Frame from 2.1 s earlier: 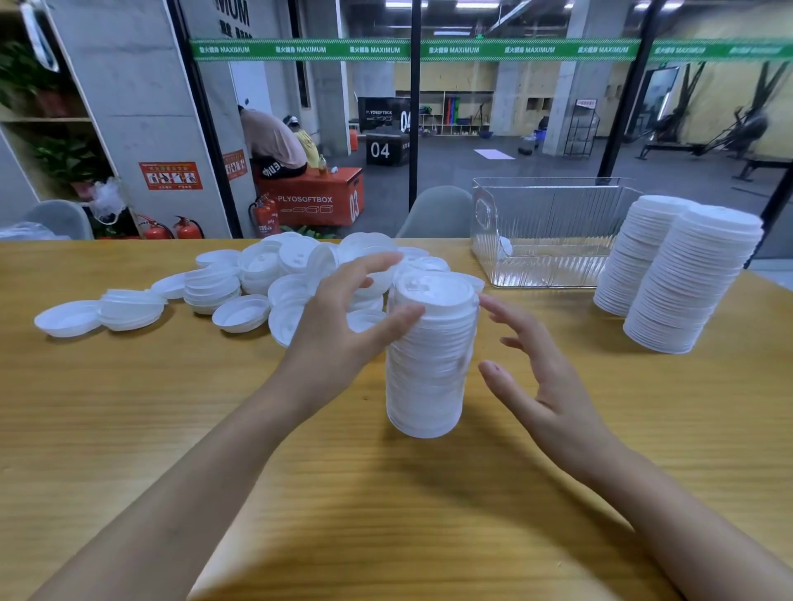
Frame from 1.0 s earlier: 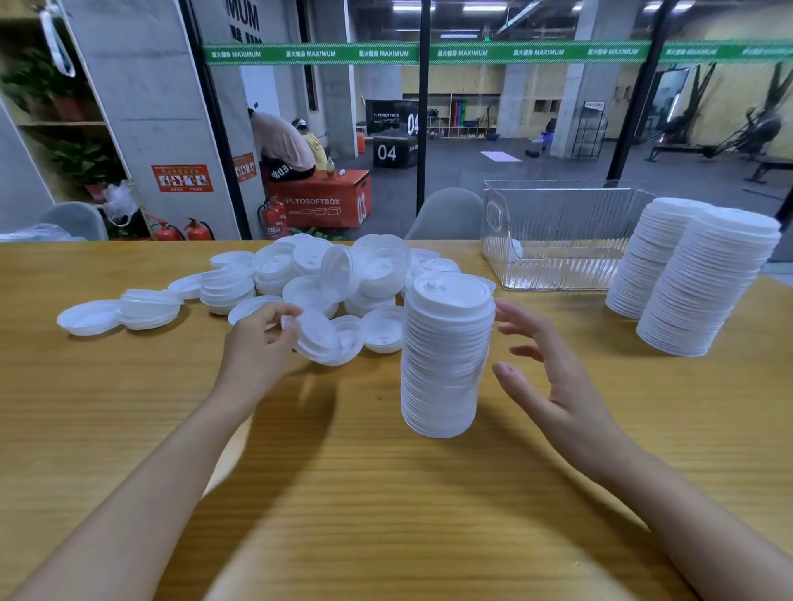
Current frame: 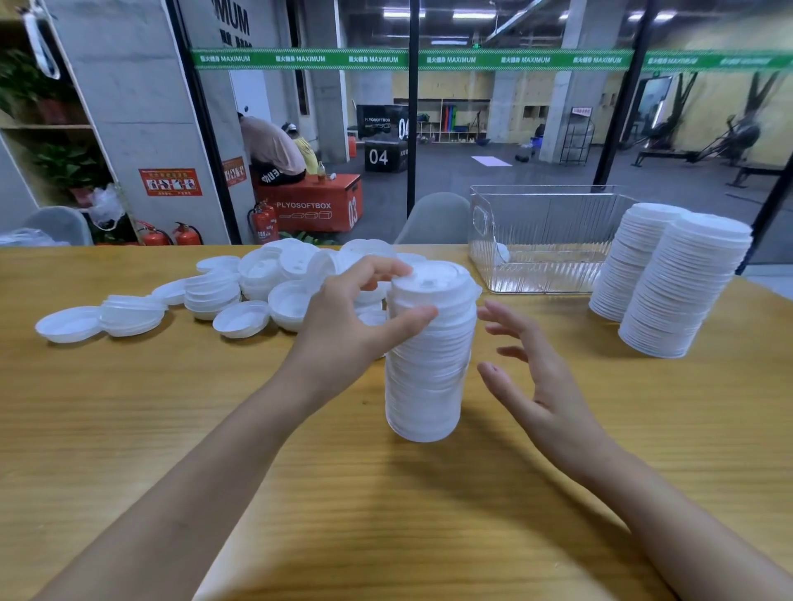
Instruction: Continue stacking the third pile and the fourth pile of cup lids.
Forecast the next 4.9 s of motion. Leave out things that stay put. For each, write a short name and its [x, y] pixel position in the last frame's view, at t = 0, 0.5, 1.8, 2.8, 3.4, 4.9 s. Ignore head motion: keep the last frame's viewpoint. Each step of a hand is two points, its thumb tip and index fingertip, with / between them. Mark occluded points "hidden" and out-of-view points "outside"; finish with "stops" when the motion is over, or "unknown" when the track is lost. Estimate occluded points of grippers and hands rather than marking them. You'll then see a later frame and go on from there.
few nested white cup lids: hidden hidden [329, 310] [432, 288] stops
few nested white cup lids: [365, 333] [365, 333] [365, 333] hidden hidden [317, 351]
left hand: [436, 314]/[416, 276] [433, 327]/[419, 282] [349, 329]/[323, 271] [444, 325]/[408, 271] [424, 308]/[407, 259] [330, 372]/[311, 334]

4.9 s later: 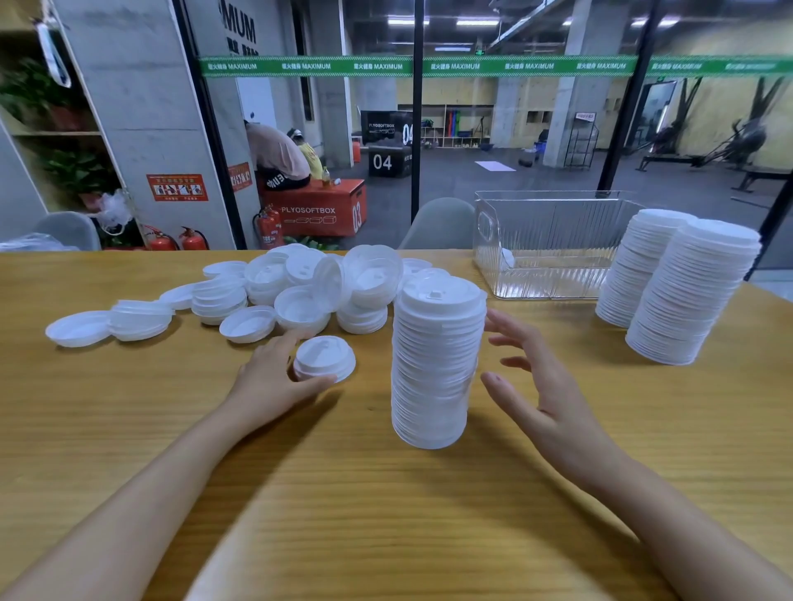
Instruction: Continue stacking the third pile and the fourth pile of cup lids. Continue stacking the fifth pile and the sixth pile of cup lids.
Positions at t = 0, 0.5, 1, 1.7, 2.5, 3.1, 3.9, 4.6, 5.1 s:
tall stack of white cup lids: [435, 363] [435, 363] [435, 363] [435, 363] [435, 363] [435, 363] [435, 363] [436, 356] [526, 349]
few nested white cup lids: [323, 357] [323, 347] [426, 269] [442, 295] [441, 292] [441, 292] hidden hidden hidden
white cup lid: hidden [334, 370] [334, 370] [330, 365] [326, 361] [336, 309] [446, 285] [443, 287] [547, 285]
left hand: [336, 377]/[317, 340] [335, 365]/[327, 339] [431, 288]/[430, 255] [450, 323]/[451, 285] [348, 372]/[322, 332] [347, 327]/[326, 304] [439, 317]/[439, 271] [429, 451]/[408, 366] [538, 442]/[498, 365]
right hand: [485, 374]/[484, 315] [486, 373]/[485, 315] [488, 371]/[486, 315] [488, 372]/[486, 314] [483, 376]/[483, 317] [484, 376]/[483, 317] [486, 373]/[487, 313] [436, 453]/[450, 355] [529, 442]/[533, 360]

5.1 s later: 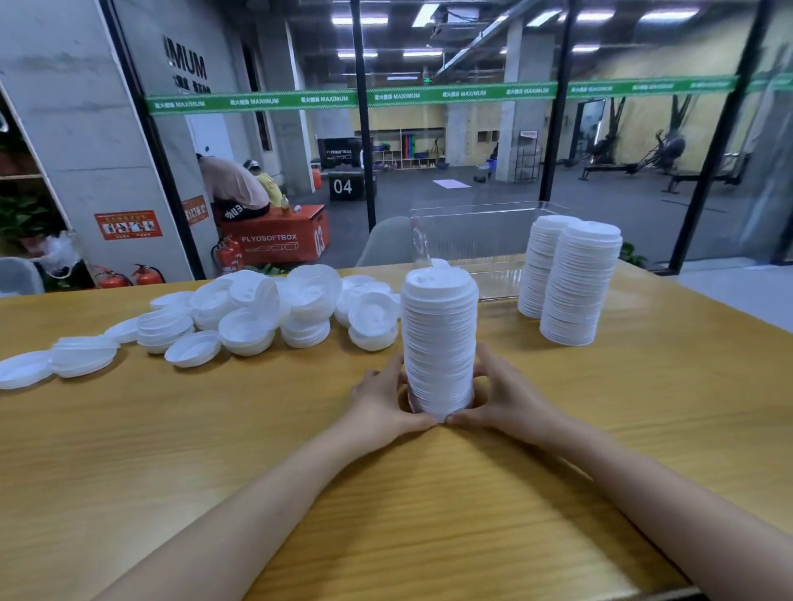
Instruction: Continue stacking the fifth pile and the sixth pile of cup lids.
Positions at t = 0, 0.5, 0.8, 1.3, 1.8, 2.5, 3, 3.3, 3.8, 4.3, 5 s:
tall stack of white cup lids: [440, 342] [625, 318] [626, 311] [611, 331] stops
white cup lid: [439, 284] [650, 262] [651, 258] [655, 259] [655, 259] hidden hidden hidden hidden hidden hidden
short stack of white cup lids: [373, 333] [373, 333] [373, 333] [373, 333] [373, 333] [377, 337] [381, 357] [381, 357] [355, 391] [356, 412] [358, 412]
white cup lid: [373, 313] [373, 313] [373, 313] [373, 313] [373, 313] [364, 317] [331, 366] [326, 360] [320, 358] [316, 363] [367, 354]
left hand: [450, 418]/[422, 359] [614, 383]/[578, 332] [611, 368]/[580, 331] [547, 381]/[529, 341] [332, 371]/[324, 343] [296, 363]/[294, 339] [337, 391]/[335, 346] [327, 380]/[320, 353] [349, 416]/[349, 357] [307, 377]/[313, 368] [350, 445]/[348, 363]
right hand: [444, 420]/[449, 351] [613, 389]/[630, 324] [612, 377]/[643, 321] [601, 398]/[627, 356] [396, 367]/[409, 325] [365, 350]/[378, 285] [366, 391]/[381, 325] [370, 385]/[373, 333] [351, 414]/[344, 366] [357, 427]/[340, 374] [375, 374]/[369, 338]

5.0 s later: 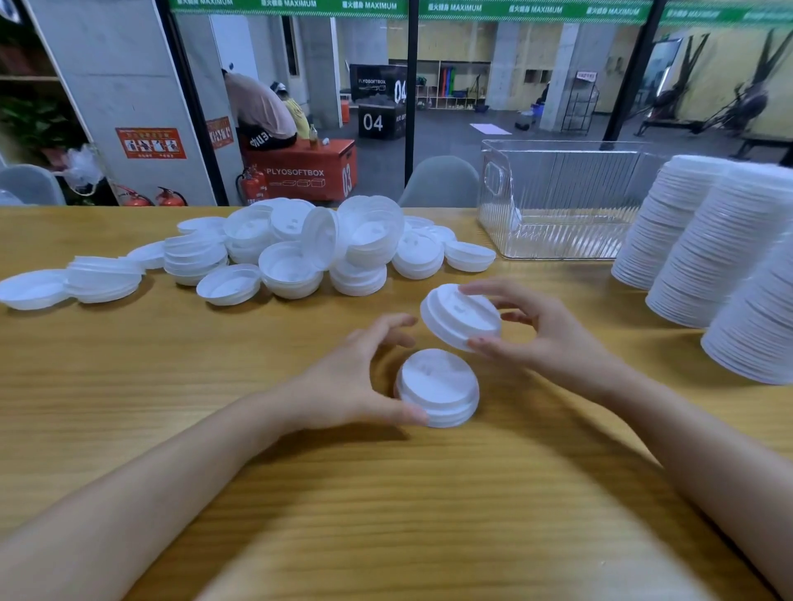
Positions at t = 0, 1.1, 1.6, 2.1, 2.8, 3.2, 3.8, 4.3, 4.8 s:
short stack of white cup lids: [437, 388] [429, 388] [348, 368] [348, 368] [348, 368] [348, 368] [348, 368] [372, 398] [381, 372]
white cup lid: [460, 317] [430, 366] [349, 349] [349, 349] [349, 349] [349, 349] hidden hidden hidden
few nested white cup lids: [322, 238] [322, 238] [322, 238] [322, 238] [284, 287] [339, 268] [374, 354] [370, 369] [379, 350]
left hand: [429, 429]/[424, 324] [429, 419]/[431, 339] [353, 397]/[348, 324] [344, 395]/[343, 321] [345, 394]/[343, 321] [345, 404]/[350, 324] [364, 432]/[359, 314] [361, 428]/[361, 319] [361, 401]/[358, 321]
right hand: [470, 344]/[455, 295] [450, 376]/[434, 337] [426, 313]/[423, 290] [314, 223]/[339, 215] [279, 308]/[270, 255] [333, 298]/[339, 233] [383, 383]/[366, 334] [379, 402]/[357, 352] [408, 332]/[392, 316]

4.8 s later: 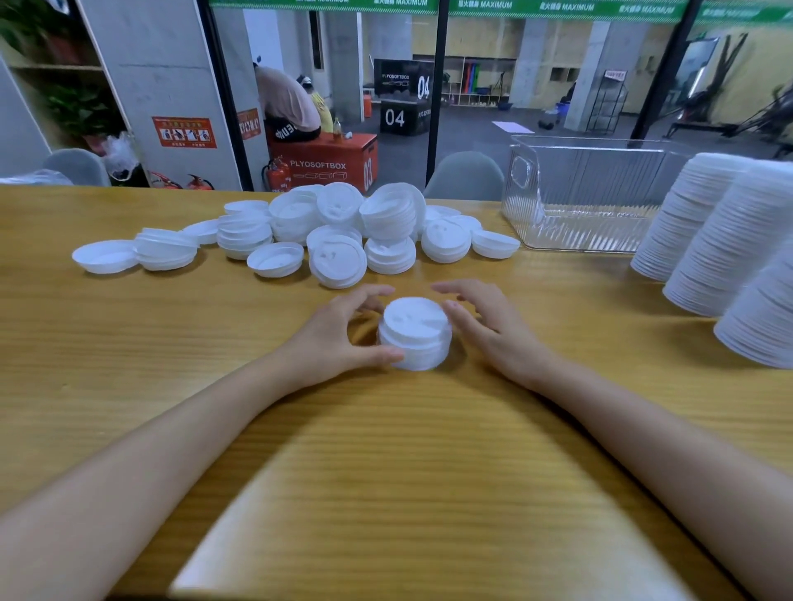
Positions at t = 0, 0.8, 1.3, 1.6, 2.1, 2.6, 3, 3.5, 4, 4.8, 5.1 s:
heap of loose white cup lids: [341, 230] [341, 230] [341, 230] [364, 264] [398, 333] [409, 375] [431, 389] [431, 389] [394, 366] [327, 279] [327, 279]
short stack of white cup lids: [165, 248] [165, 248] [165, 248] [165, 248] [165, 248] [165, 248] [165, 248] [165, 248] [165, 248] [164, 254] [173, 262]
white cup lid: [201, 232] [201, 232] [201, 232] [201, 232] [201, 232] [201, 232] [201, 232] [201, 232] [201, 232] [212, 238] [217, 239]
short stack of white cup lids: [244, 234] [244, 234] [244, 234] [244, 234] [244, 234] [244, 234] [244, 234] [243, 279] [233, 334] hidden hidden
left hand: [399, 362]/[398, 293] [346, 252]/[350, 246] [341, 150]/[337, 162] [371, 183]/[370, 187] [404, 214]/[401, 229] [404, 193]/[402, 208] [269, 164]/[264, 183] [280, 206]/[276, 204] [295, 219]/[293, 249] [166, 231]/[158, 237] [171, 229]/[170, 248]
right hand: [445, 302]/[428, 290] [450, 244]/[443, 232] [389, 152]/[387, 164] [382, 189]/[382, 192] [414, 210]/[413, 226] [424, 167]/[418, 216] [294, 181]/[304, 182] [282, 198]/[291, 199] [296, 208]/[309, 241] [177, 226]/[187, 218] [162, 200]/[191, 244]

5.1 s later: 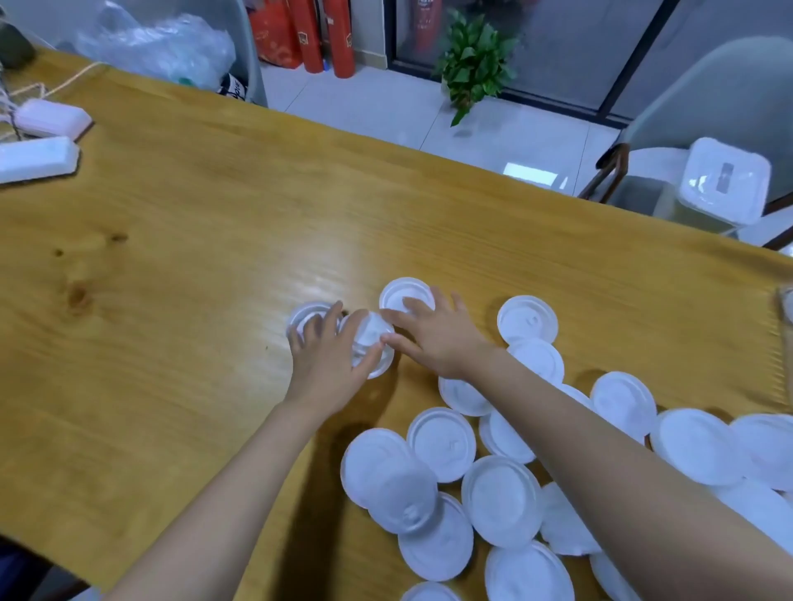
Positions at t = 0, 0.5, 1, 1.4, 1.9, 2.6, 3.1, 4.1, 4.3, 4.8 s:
heap of loose white cup lids: [533, 483] [566, 516] [596, 527] [593, 528] [572, 518] [592, 579] stops
white cup lid: [312, 323] [344, 369] stops
short stack of white cup lids: [368, 342] [394, 419] [389, 428] [389, 428] [389, 428] [389, 428] [389, 428] hidden hidden hidden
white cup lid: [406, 301] [449, 396] stops
left hand: [378, 343]/[362, 313] [430, 436]/[403, 390] [611, 463]/[600, 411] [633, 423]/[589, 383] [569, 390]/[540, 354] [638, 533]/[618, 485] outside outside outside outside
right hand: [380, 336]/[382, 311] [449, 462]/[447, 425] [644, 520]/[620, 460] [680, 482]/[659, 443] [670, 484]/[617, 413] [685, 586]/[640, 509] outside outside outside outside

